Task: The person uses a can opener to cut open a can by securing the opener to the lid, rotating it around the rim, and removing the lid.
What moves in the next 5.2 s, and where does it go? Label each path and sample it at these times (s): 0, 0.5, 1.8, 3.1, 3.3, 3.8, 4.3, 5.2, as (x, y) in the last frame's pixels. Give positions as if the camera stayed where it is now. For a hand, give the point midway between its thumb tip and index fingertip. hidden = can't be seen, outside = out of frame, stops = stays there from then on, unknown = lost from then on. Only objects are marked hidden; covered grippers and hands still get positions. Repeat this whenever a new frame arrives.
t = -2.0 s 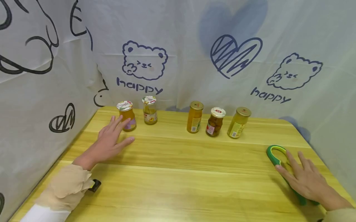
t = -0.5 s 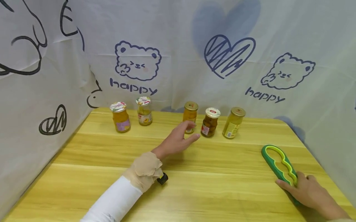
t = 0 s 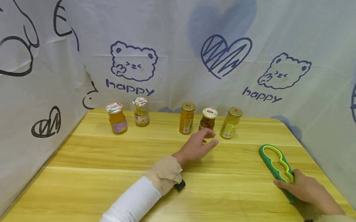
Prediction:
green jar opener: (282, 171) (280, 170) (280, 168) (283, 160) (283, 158) (282, 157) (286, 152) (284, 153)
tall jar with yellow label: (230, 125) (230, 125) (232, 122) (233, 128) (234, 129) (237, 135) (241, 141) (247, 153)
gold metal lid with white underside: (235, 112) (235, 112) (235, 112) (237, 118) (238, 119) (241, 125) (246, 130) (253, 141)
left hand: (213, 136) (228, 134) (230, 121) (231, 128) (232, 130) (236, 135) (240, 141) (250, 147)
right hand: (278, 176) (274, 173) (274, 172) (281, 164) (280, 160) (277, 157) (281, 160) (282, 156)

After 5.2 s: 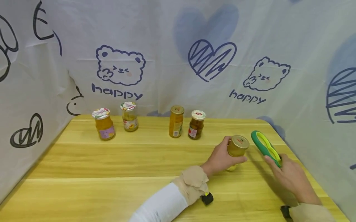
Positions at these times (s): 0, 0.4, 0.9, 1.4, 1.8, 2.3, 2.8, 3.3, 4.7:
green jar opener: (269, 151) (269, 148) (265, 145) (255, 149) (254, 150) stops
tall jar with yellow label: (235, 154) (236, 153) (239, 158) (240, 159) (244, 162) (246, 165) stops
gold metal lid with white underside: (240, 141) (241, 142) (244, 146) (247, 147) (251, 149) (254, 151) stops
left hand: (238, 148) (241, 147) (244, 151) (245, 153) (251, 157) stops
right hand: (267, 155) (266, 152) (260, 149) (251, 152) (250, 153) stops

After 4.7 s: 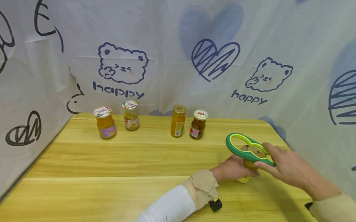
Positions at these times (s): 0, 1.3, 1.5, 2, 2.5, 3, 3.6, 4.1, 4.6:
green jar opener: (257, 152) (258, 155) (258, 155) (259, 157) stops
tall jar with yellow label: (248, 168) (248, 170) (249, 170) (249, 173) (249, 174) stops
gold metal lid with white underside: (256, 152) (257, 154) (258, 154) (258, 157) stops
left hand: (255, 159) (256, 164) (256, 164) (256, 167) (257, 168) (255, 170) (256, 170) (256, 168) (257, 167)

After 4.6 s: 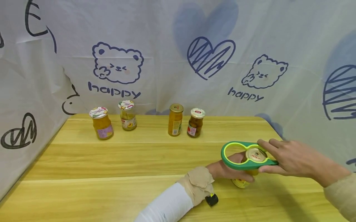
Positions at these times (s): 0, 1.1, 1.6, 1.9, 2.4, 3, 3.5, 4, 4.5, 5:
green jar opener: (256, 156) (281, 141) (294, 152) (292, 154) (292, 156) (289, 159) (292, 161) (292, 161) stops
tall jar with yellow label: (246, 173) (248, 170) (248, 169) (248, 169) (248, 167) (249, 167) (253, 155) stops
gold metal lid with white underside: (256, 155) (277, 141) (290, 148) (288, 152) (289, 153) (286, 156) (289, 158) (289, 159) (291, 159) (291, 162)
left hand: (254, 164) (253, 165) (253, 165) (253, 165) (253, 164) (254, 163) (252, 153) (261, 143) (284, 158) (287, 160)
right hand: (253, 155) (274, 143) (284, 148) (284, 152) (284, 155) (282, 158) (283, 159) (286, 160) (290, 164) (291, 168)

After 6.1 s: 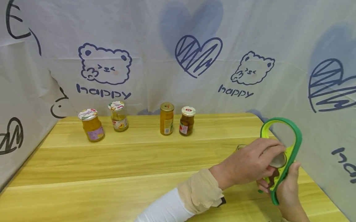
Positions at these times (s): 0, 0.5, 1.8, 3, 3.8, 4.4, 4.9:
green jar opener: (280, 157) (280, 158) (292, 157) (295, 156) (293, 156) (291, 155) (288, 156)
gold metal lid with white underside: (278, 158) (277, 160) (272, 175) (251, 198) (246, 199) (241, 195) (241, 195)
left hand: (272, 153) (271, 154) (273, 179) (249, 201) (244, 202) (249, 195) (225, 144)
right hand: (275, 161) (274, 161) (284, 155) (285, 151) (283, 152) (280, 151) (279, 151)

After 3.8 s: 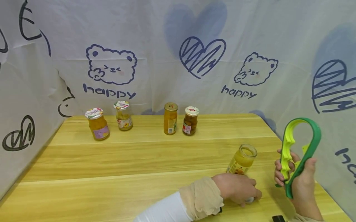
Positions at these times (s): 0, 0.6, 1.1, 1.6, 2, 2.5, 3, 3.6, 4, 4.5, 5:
green jar opener: (296, 155) (294, 155) (292, 155) (290, 154) (289, 155) (285, 154) (280, 144) (263, 120) (248, 119) (239, 117) (233, 121)
dark red jar with white lid: (190, 121) (190, 121) (190, 121) (190, 121) (190, 121) (189, 120) (190, 119) (189, 120) (189, 122) (191, 125) (195, 129)
left hand: (247, 202) (252, 194) (228, 144) (205, 117) (195, 114) (189, 114) (191, 115) (190, 117) (192, 118) (196, 121) (200, 125)
right hand: (286, 151) (284, 151) (282, 151) (281, 151) (280, 152) (274, 151) (269, 144) (255, 131) (246, 124) (237, 120) (228, 125)

